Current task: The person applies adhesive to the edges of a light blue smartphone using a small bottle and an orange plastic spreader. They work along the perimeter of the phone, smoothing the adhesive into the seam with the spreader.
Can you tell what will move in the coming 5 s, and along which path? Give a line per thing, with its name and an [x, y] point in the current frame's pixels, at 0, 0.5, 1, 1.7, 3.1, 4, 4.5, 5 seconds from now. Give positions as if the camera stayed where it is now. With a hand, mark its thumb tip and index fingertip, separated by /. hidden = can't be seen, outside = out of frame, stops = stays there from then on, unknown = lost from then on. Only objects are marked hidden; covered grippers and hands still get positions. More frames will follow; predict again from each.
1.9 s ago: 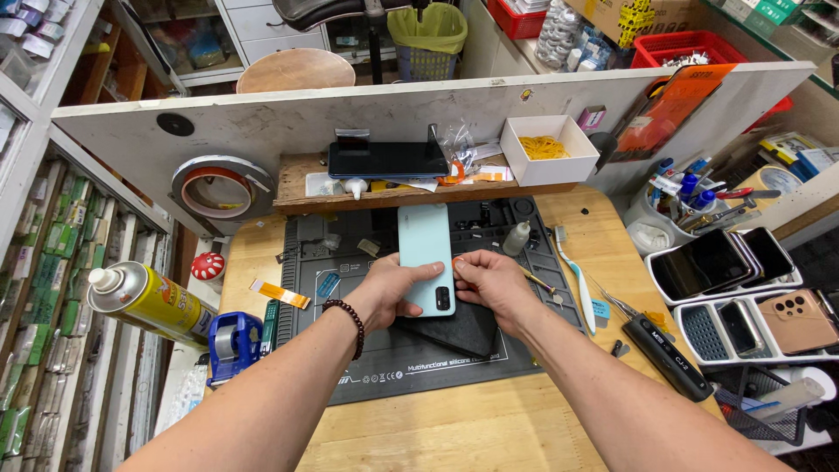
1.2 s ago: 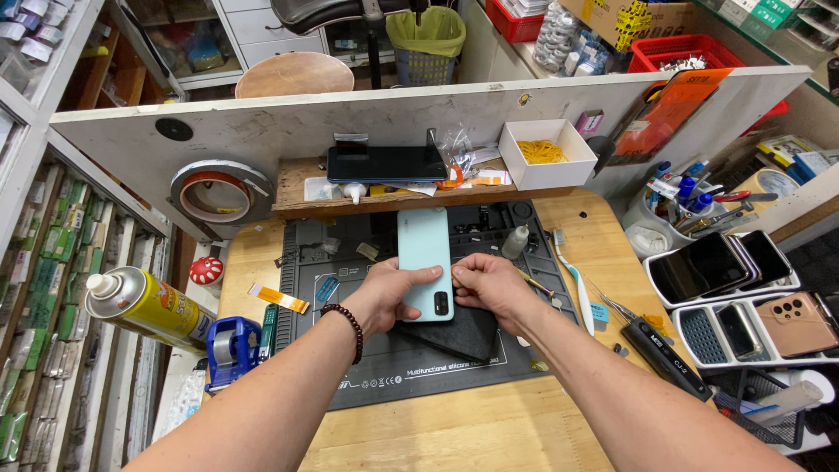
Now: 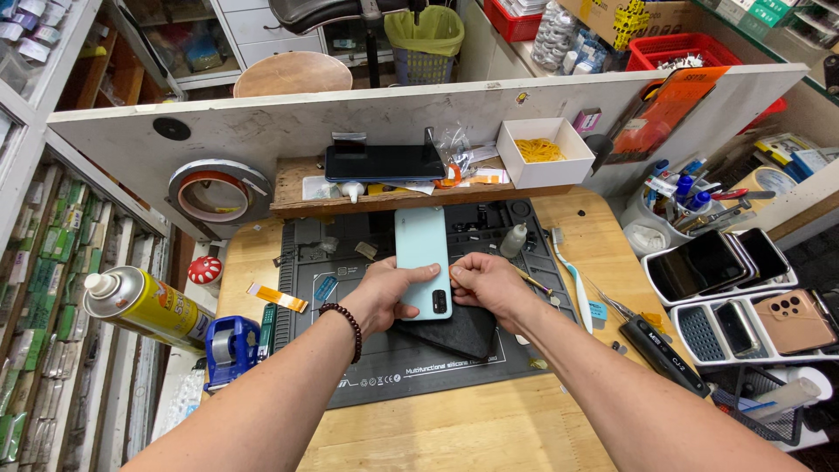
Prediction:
small translucent adhesive bottle: [514, 241] [514, 241] [514, 241] [516, 240] [491, 278] [481, 281] [541, 251] [515, 241]
right hand: [451, 269]/[452, 278] [452, 271]/[453, 278] [463, 262]/[461, 264] [505, 251]/[519, 240] [485, 289]/[489, 265] [477, 293]/[478, 270] [534, 255]/[547, 241] [508, 251]/[525, 227]

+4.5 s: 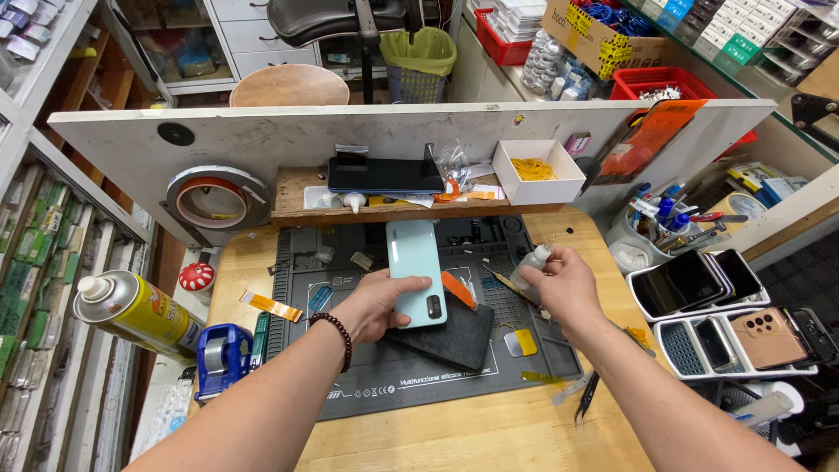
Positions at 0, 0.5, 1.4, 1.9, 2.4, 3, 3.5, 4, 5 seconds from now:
small translucent adhesive bottle: [531, 266] [505, 255] stops
right hand: [524, 269]/[536, 257] [498, 265]/[514, 243] [452, 278]/[452, 274] [449, 281]/[446, 286] [450, 278]/[447, 287] [447, 285]/[444, 295] stops

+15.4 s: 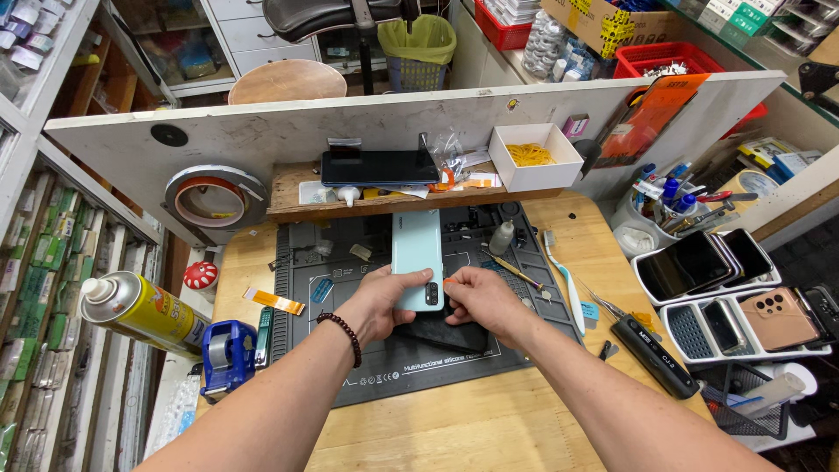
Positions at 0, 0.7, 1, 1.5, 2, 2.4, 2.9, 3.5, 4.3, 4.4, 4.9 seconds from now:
light blue smartphone: [417, 260] [417, 260] [420, 261] [417, 261] [417, 261] [416, 259] [418, 265] [418, 284] [416, 294] stops
orange plastic spreader: [448, 282] [449, 289] [450, 284] [447, 289] [449, 292] [448, 290] [481, 274] [469, 246] [470, 260] stops
small translucent adhesive bottle: [501, 237] [501, 237] [501, 237] [501, 237] [501, 237] [501, 237] [501, 237] [501, 237] [504, 235] [508, 233] [507, 283]
left hand: [430, 272]/[423, 273] [429, 272]/[421, 271] [431, 274]/[423, 274] [429, 271]/[421, 272] [429, 273]/[422, 273] [421, 270]/[420, 268] [419, 274]/[430, 282] [440, 321]/[432, 246] [448, 328]/[435, 275] stops
right hand: [444, 283]/[448, 297] [444, 291]/[449, 304] [445, 286]/[451, 299] [444, 293]/[449, 304] [443, 298]/[448, 307] [443, 295]/[446, 288] [484, 286]/[481, 314] [456, 282]/[450, 288] [496, 247]/[510, 230] [500, 243]/[511, 230] [503, 295]/[499, 270]

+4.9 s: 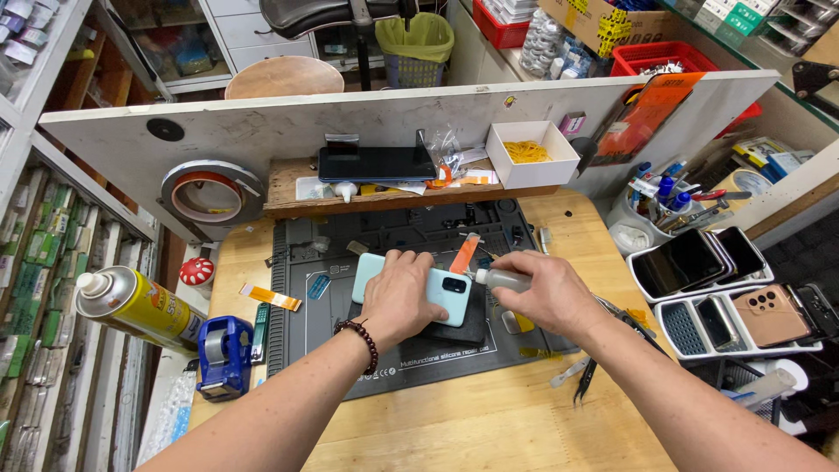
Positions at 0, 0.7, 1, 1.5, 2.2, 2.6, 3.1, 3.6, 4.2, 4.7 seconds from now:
orange plastic spreader: [464, 254] [464, 254] [464, 254] [464, 255] [462, 254] [463, 255] [463, 256] [458, 270] stops
small translucent adhesive bottle: [503, 279] [503, 277] [503, 278] [503, 278] [533, 251] [508, 232] [500, 231] stops
right hand: [499, 292]/[496, 267] [497, 292]/[495, 266] [497, 293]/[495, 267] [498, 292]/[496, 268] [528, 254]/[529, 238] [505, 242]/[515, 224] [520, 241]/[526, 217] [462, 268]/[458, 262] [462, 276]/[463, 275] [460, 272]/[459, 274]

